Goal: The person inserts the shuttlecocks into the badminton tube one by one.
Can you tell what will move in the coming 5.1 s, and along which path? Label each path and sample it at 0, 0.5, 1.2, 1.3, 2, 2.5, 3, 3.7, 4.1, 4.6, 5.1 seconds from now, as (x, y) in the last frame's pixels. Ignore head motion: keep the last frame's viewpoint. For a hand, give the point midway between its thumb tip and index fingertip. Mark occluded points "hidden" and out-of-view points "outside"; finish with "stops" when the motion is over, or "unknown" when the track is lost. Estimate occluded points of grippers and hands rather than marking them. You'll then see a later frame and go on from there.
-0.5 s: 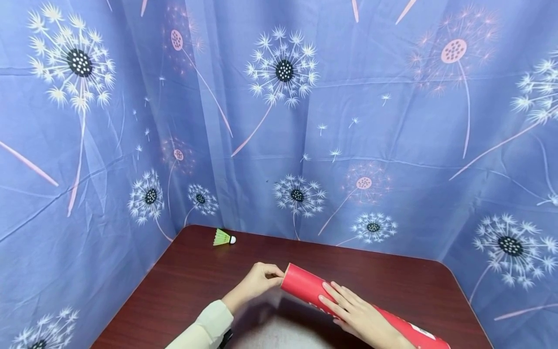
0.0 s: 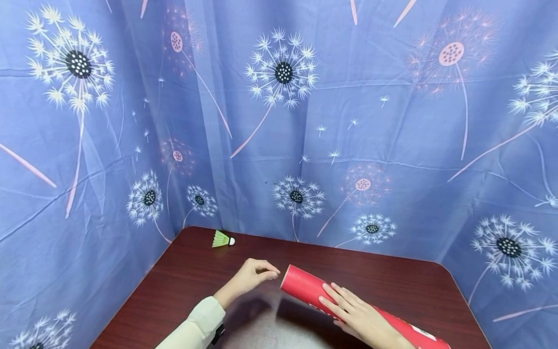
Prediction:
yellow-green shuttlecock: (222, 239) (222, 239) (224, 239) (224, 238) (224, 238) (224, 243) (224, 245) (228, 248) (235, 249) (243, 250) (255, 253)
left hand: (279, 274) (252, 256) (218, 241) (216, 241) (216, 239) (219, 247) (222, 250) (221, 251) (227, 252) (235, 254) (245, 257)

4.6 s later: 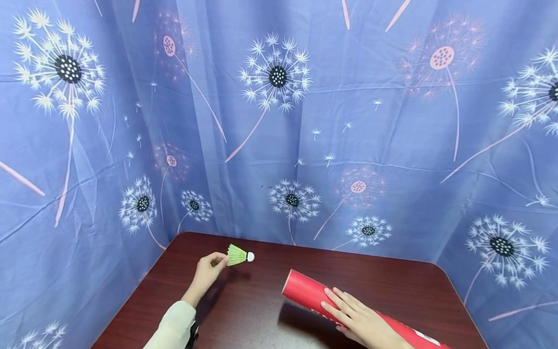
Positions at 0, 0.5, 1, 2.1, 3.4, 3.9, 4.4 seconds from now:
yellow-green shuttlecock: (239, 255) (251, 258) (263, 265) (280, 280) (282, 284) hidden hidden
left hand: (231, 259) (241, 262) (253, 269) (276, 286) (282, 292) stops

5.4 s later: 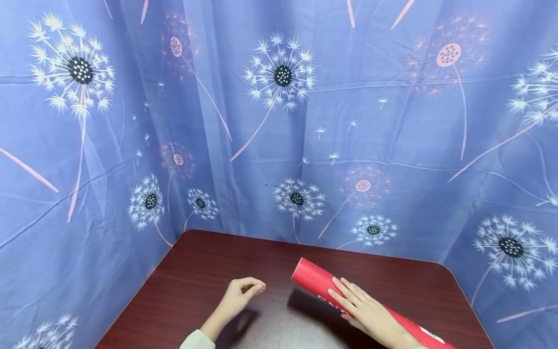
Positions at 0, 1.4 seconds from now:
red badminton tube: (371, 309) (384, 297)
right hand: (338, 304) (351, 286)

